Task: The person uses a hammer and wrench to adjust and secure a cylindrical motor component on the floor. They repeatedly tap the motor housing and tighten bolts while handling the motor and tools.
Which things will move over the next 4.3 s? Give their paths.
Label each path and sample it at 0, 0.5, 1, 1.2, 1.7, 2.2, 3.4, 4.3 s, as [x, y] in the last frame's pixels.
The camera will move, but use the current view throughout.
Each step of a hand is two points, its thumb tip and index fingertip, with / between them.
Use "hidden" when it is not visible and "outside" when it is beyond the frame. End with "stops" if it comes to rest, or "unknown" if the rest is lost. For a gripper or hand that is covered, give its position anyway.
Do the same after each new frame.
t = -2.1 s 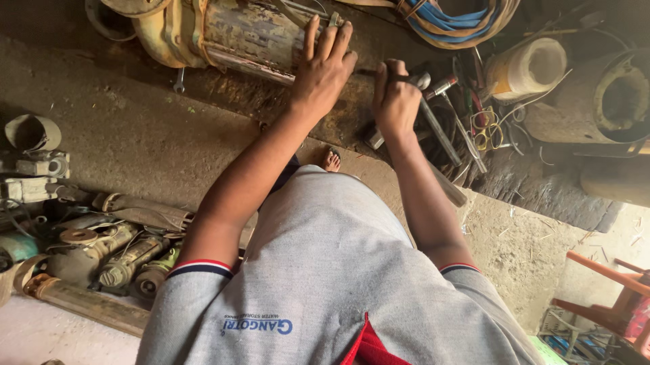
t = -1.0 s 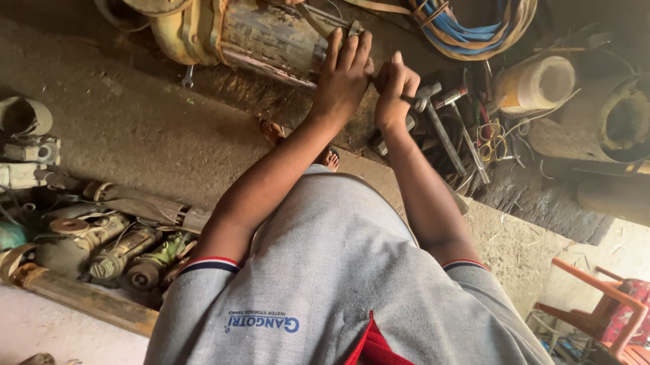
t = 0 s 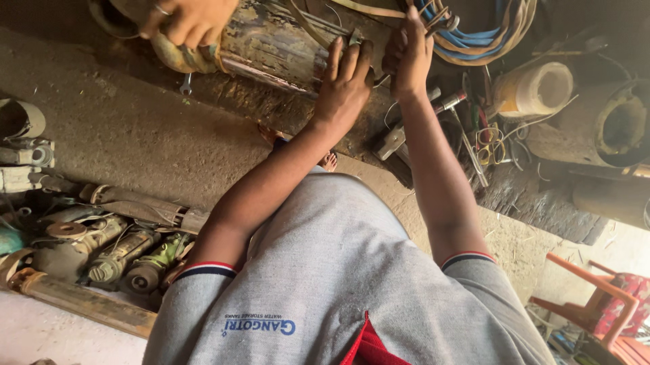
metal ring spanner: [414, 47] [415, 48] [407, 55] [404, 51] [403, 44] [402, 41] [402, 34] [422, 94]
left hand: [348, 89]/[348, 90] [350, 89]/[346, 77] [349, 79]/[349, 75] [353, 75]/[353, 70] [360, 71]/[358, 60] [358, 67]/[356, 60] [365, 59]/[361, 44] [357, 72]/[364, 56]
right hand: [417, 14]/[409, 40] [444, 27]/[413, 36] [432, 24]/[410, 40] [430, 16]/[406, 32] [424, 0]/[409, 15] [420, 0]/[408, 17] outside/[401, 12] [417, 96]/[428, 91]

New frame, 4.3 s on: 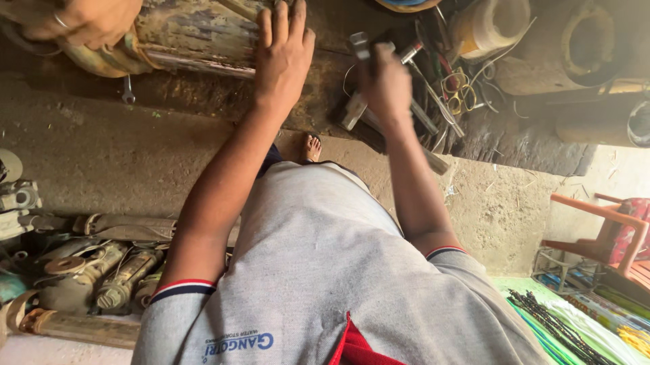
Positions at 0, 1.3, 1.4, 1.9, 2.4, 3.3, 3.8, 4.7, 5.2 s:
metal ring spanner: [368, 61] [356, 91] [354, 88] [359, 83] [354, 87] [353, 82] [353, 83] [362, 56] [327, 23]
left hand: [295, 48]/[298, 29] [306, 46]/[291, 35] [302, 49]/[291, 35] [299, 46]/[288, 32] [295, 48]/[286, 28] [292, 44]/[283, 26] [292, 46]/[282, 35] [285, 47]/[280, 39] [293, 48]/[292, 38]
right hand: [363, 63]/[373, 56] [346, 85]/[352, 77] [346, 83]/[352, 76] [348, 78]/[356, 78] [347, 80]/[353, 78] [343, 76]/[351, 76] [344, 79]/[352, 76] [366, 46]/[353, 57] [343, 7]/[324, 20]

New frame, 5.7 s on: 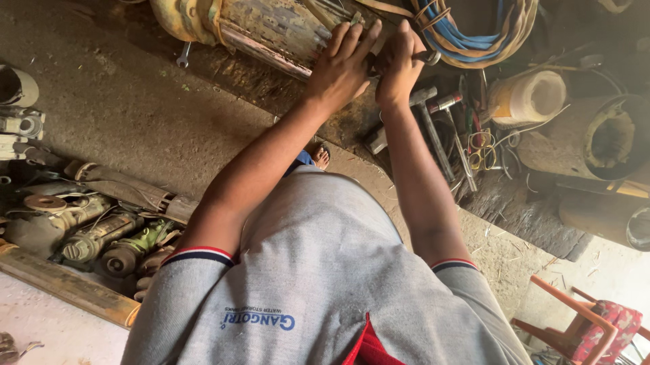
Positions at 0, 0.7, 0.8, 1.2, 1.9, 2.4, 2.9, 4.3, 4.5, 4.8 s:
metal ring spanner: [400, 61] [407, 35] [406, 33] [408, 28] [407, 23] [405, 22] [418, 59] [394, 64] [397, 58] [401, 55]
left hand: [364, 62]/[349, 64] [362, 61]/[360, 38] [361, 64]/[363, 32] [363, 62]/[362, 39] [360, 53]/[361, 43] [363, 48]/[361, 44] [364, 78]/[367, 44] unknown
right hand: [407, 30]/[395, 52] outside/[402, 26] outside/[404, 25] outside/[408, 20] outside/[406, 7] outside/[400, 4] [433, 21]/[419, 49] [406, 27]/[396, 55] [409, 21]/[395, 45] [414, 17]/[395, 37]

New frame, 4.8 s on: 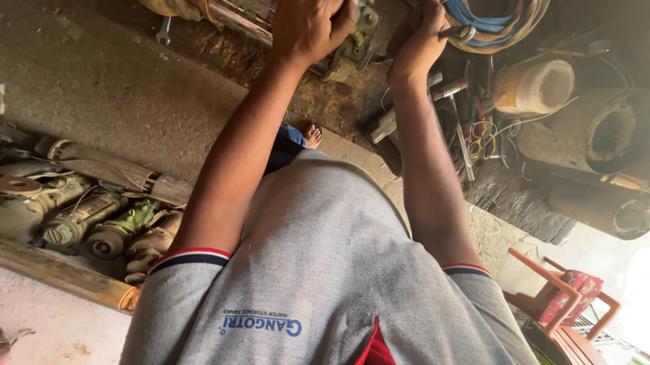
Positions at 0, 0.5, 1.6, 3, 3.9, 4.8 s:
metal ring spanner: [422, 45] [427, 33] [419, 28] [402, 87] [409, 73] [415, 62]
left hand: outside/[337, 12] outside/[333, 18] [349, 1]/[339, 7] [348, 10]/[325, 29] [342, 12]/[326, 32] [341, 15]/[326, 33]
right hand: [441, 2]/[417, 23] outside/[423, 21] outside/[430, 5] [421, 53]/[405, 78] [429, 29]/[415, 63] [432, 20]/[419, 46]

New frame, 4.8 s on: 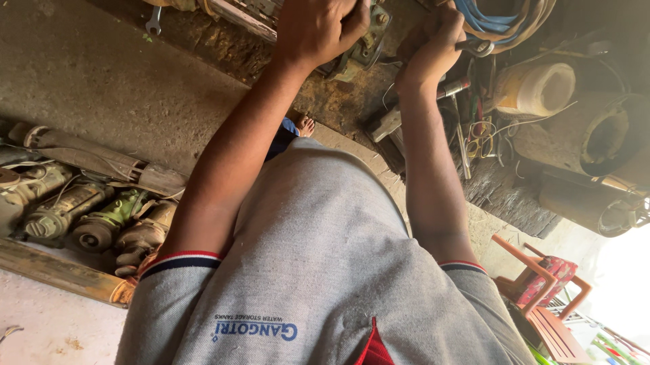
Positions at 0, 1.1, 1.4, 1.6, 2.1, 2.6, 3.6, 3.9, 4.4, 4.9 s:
metal ring spanner: [435, 53] [443, 40] [445, 36] [444, 35] [445, 30] [444, 46] [414, 85] [416, 84] [419, 82] [421, 79]
left hand: outside/[345, 18] [363, 4]/[348, 13] [364, 4]/[349, 12] [364, 6]/[348, 14] [363, 8]/[347, 16] [359, 8]/[342, 19] [363, 2]/[339, 25] [362, 4]/[336, 29] [358, 5]/[334, 28] [354, 6]/[339, 22]
right hand: [456, 9]/[440, 36] outside/[446, 23] outside/[445, 20] outside/[447, 20] outside/[449, 19] [461, 4]/[443, 31] [432, 44]/[418, 72] [434, 44]/[420, 75] [435, 40]/[421, 73] [436, 34]/[424, 68]

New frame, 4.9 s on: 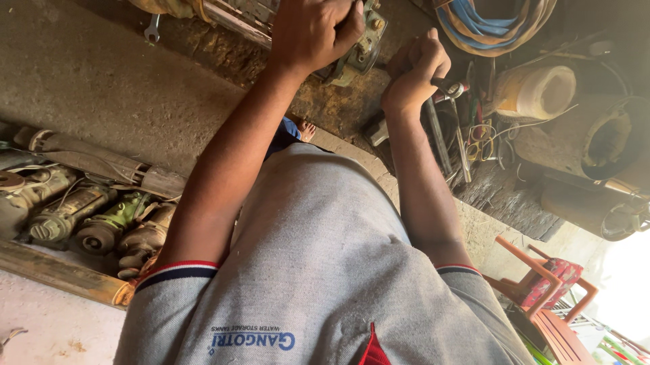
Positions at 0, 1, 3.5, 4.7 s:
metal ring spanner: [420, 77] [425, 67] [391, 106] [395, 105]
right hand: [436, 33]/[423, 66] [443, 22]/[429, 57] [398, 78]/[384, 92] [412, 73]/[396, 98]

